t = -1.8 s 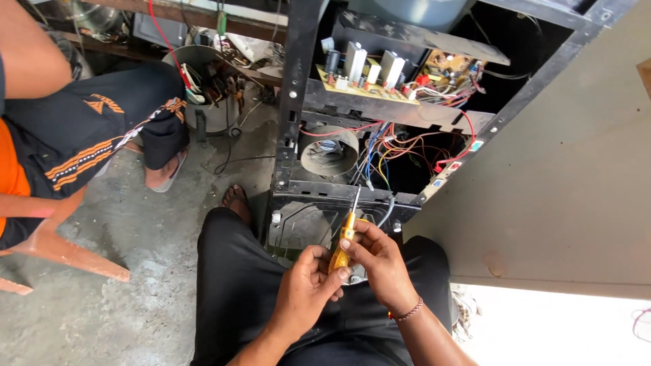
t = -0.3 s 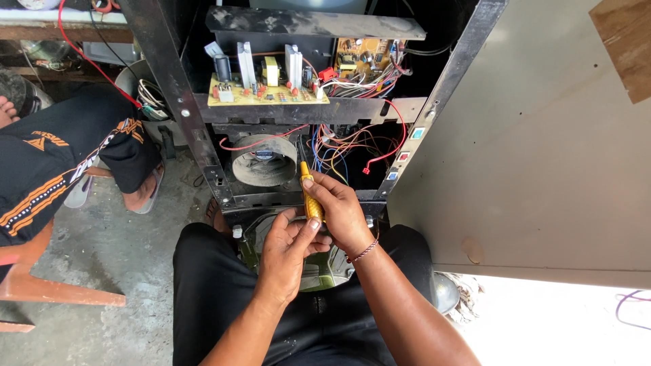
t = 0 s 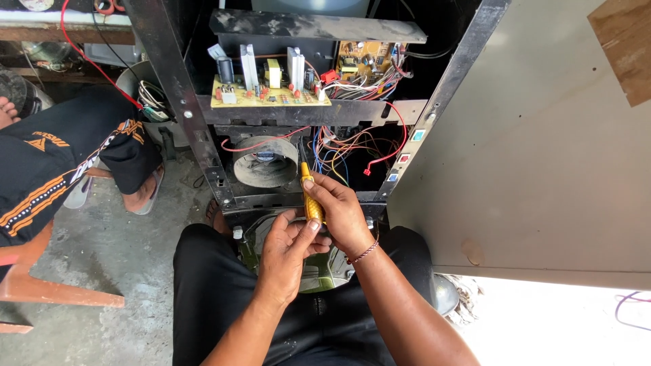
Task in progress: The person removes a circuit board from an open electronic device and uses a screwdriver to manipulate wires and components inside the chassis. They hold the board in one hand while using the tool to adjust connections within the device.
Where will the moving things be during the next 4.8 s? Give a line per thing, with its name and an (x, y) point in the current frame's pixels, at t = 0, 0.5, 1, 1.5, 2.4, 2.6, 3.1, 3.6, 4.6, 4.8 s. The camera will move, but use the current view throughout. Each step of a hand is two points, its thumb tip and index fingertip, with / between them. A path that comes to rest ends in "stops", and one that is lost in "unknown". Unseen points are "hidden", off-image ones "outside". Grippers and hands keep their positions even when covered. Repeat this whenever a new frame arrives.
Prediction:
left hand: (314, 222)/(309, 212) (315, 222)/(302, 209) (318, 212)/(316, 220) (309, 212)/(320, 216) (310, 204)/(319, 227) (306, 202)/(323, 227) (304, 201)/(326, 213) (305, 206)/(317, 215) (311, 212)/(322, 213) (299, 209)/(329, 217)
right hand: (306, 184)/(301, 176) (304, 180)/(299, 178) (303, 175)/(301, 176) (308, 178)/(304, 189) (309, 178)/(286, 190) (306, 176)/(289, 194) (310, 176)/(306, 204) (307, 181)/(303, 200) (306, 180)/(307, 186) (310, 179)/(302, 185)

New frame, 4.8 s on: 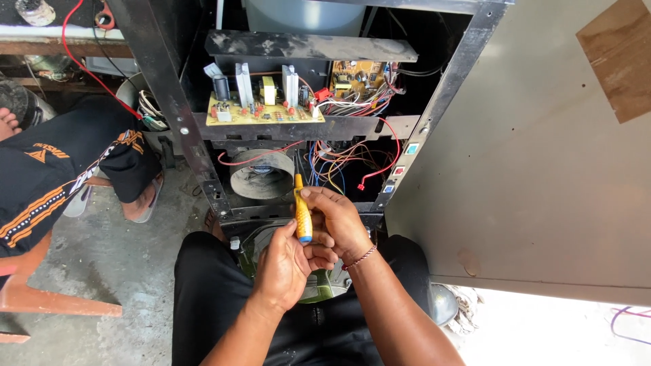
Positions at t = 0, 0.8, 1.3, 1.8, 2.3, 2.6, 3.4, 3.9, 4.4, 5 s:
yellow-handled screwdriver: (300, 201) (300, 197) (300, 201) (299, 200) (298, 205) (298, 221) (260, 271) (220, 235) (218, 212) (221, 209)
left hand: (295, 221)/(325, 229) (296, 217)/(313, 215) (293, 209)/(309, 208) (291, 199)/(302, 202) (298, 203)/(306, 209) (295, 220)/(310, 225) (256, 279)/(274, 276) (234, 259)/(240, 250) (227, 244)/(227, 227) (229, 239)/(227, 223)
right hand: (306, 192)/(298, 198) (302, 163)/(304, 178) (303, 151)/(301, 162) (299, 154)/(302, 162) (301, 153)/(300, 157) (304, 154)/(300, 158) (313, 208)/(306, 203) (209, 232)/(223, 254) (197, 200)/(202, 230) (211, 196)/(208, 223)

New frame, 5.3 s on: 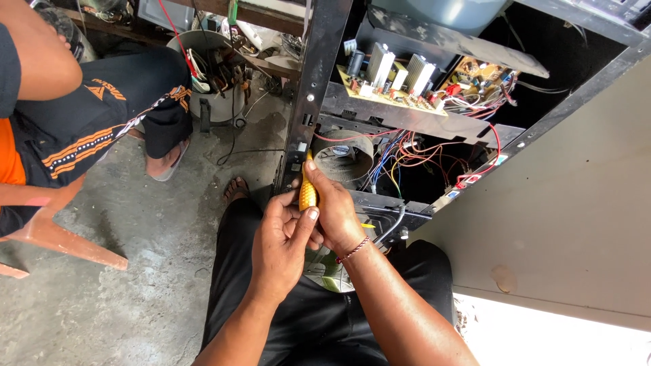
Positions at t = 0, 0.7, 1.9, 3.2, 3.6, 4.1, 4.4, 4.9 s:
left hand: (313, 212)/(304, 195) (313, 213)/(305, 196) (315, 215)/(306, 180) (318, 214)/(299, 191) (318, 214)/(299, 193) (315, 210)/(304, 199) (308, 207)/(311, 208) (305, 208)/(313, 208)
right hand: (308, 167)/(292, 191) (311, 165)/(292, 190) (319, 162)/(291, 174) (306, 166)/(304, 178) (305, 165)/(308, 183) (314, 161)/(295, 182) (306, 165)/(309, 194) (305, 166)/(307, 195)

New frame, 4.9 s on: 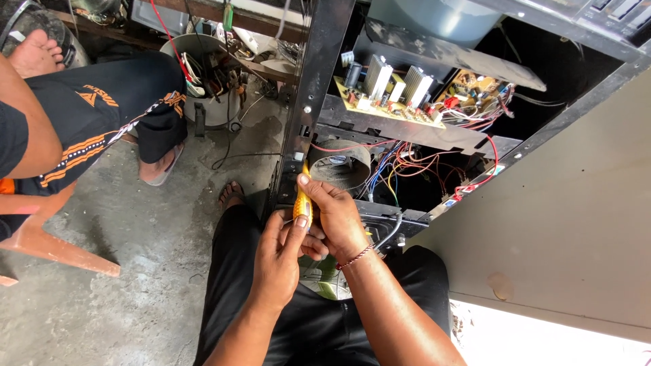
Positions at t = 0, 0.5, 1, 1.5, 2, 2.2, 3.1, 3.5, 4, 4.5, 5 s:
left hand: (302, 219)/(310, 218) (302, 219)/(304, 215) (299, 215)/(306, 214) (298, 207)/(308, 212) (314, 202)/(310, 204) (315, 201)/(309, 202) (307, 196)/(312, 203) (312, 200)/(314, 212) (311, 199)/(319, 223) (311, 204)/(314, 242) (305, 201)/(311, 240)
right hand: (302, 177)/(305, 206) (300, 179)/(295, 197) (299, 178)/(296, 197) (302, 174)/(286, 192) (312, 172)/(294, 199) (309, 166)/(290, 191) (318, 166)/(294, 190) (311, 168)/(296, 196) (303, 172)/(302, 194) (302, 169)/(289, 189) (304, 173)/(289, 190)

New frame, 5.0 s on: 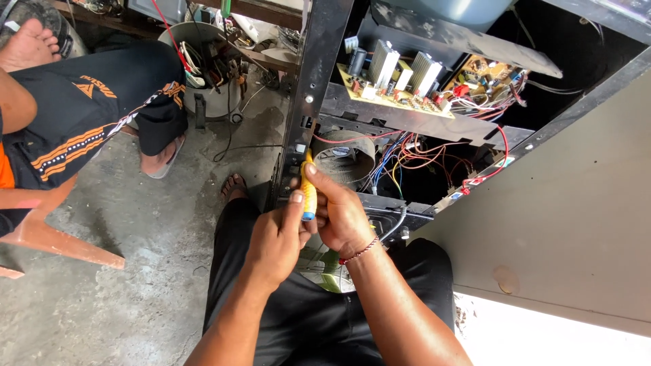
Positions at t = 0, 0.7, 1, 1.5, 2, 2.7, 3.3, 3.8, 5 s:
yellow-handled screwdriver: (308, 180) (306, 179) (306, 180) (306, 176) (311, 173) (309, 173) (308, 178) (309, 180) (288, 272)
left hand: (307, 196)/(313, 235) (315, 196)/(299, 218) (318, 200)/(297, 219) (316, 195)/(298, 218) (322, 194)/(317, 217) (299, 176)/(334, 202) (308, 179)/(328, 206) (306, 178)/(327, 203) (296, 293)/(302, 292)
right hand: (305, 166)/(290, 184) (304, 161)/(289, 177) (299, 163)/(297, 184) (307, 164)/(305, 186) (311, 158)/(303, 190) (315, 156)/(292, 180) (307, 161)/(311, 196) (307, 168)/(317, 206) (368, 211)/(364, 214)

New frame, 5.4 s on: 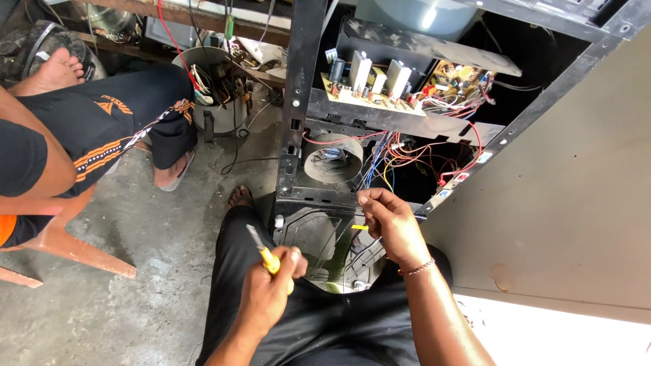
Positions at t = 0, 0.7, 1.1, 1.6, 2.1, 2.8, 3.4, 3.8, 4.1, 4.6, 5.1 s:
yellow-handled screwdriver: (270, 260) (287, 254) (274, 242) (272, 253) (265, 247) (296, 208) (301, 196) (291, 198) (295, 197) (288, 190) (289, 186)
left hand: (295, 256)/(297, 269) (308, 253)/(324, 238) (297, 237)/(307, 234) (293, 248)/(303, 243) (288, 242)/(300, 236) (312, 202)/(315, 182) (326, 192)/(316, 176) (313, 189)/(314, 183) (318, 186)/(319, 180) (320, 177)/(303, 176) (320, 177)/(314, 180)
right hand: (364, 201)/(360, 201) (324, 261)/(315, 241) (344, 171)/(369, 154) (355, 163)/(368, 146) (359, 165)/(372, 144) (348, 168)/(370, 148) (351, 173)/(369, 141) (355, 166)/(372, 136) (353, 168)/(367, 138) (353, 184)/(370, 150) (345, 184)/(353, 158)

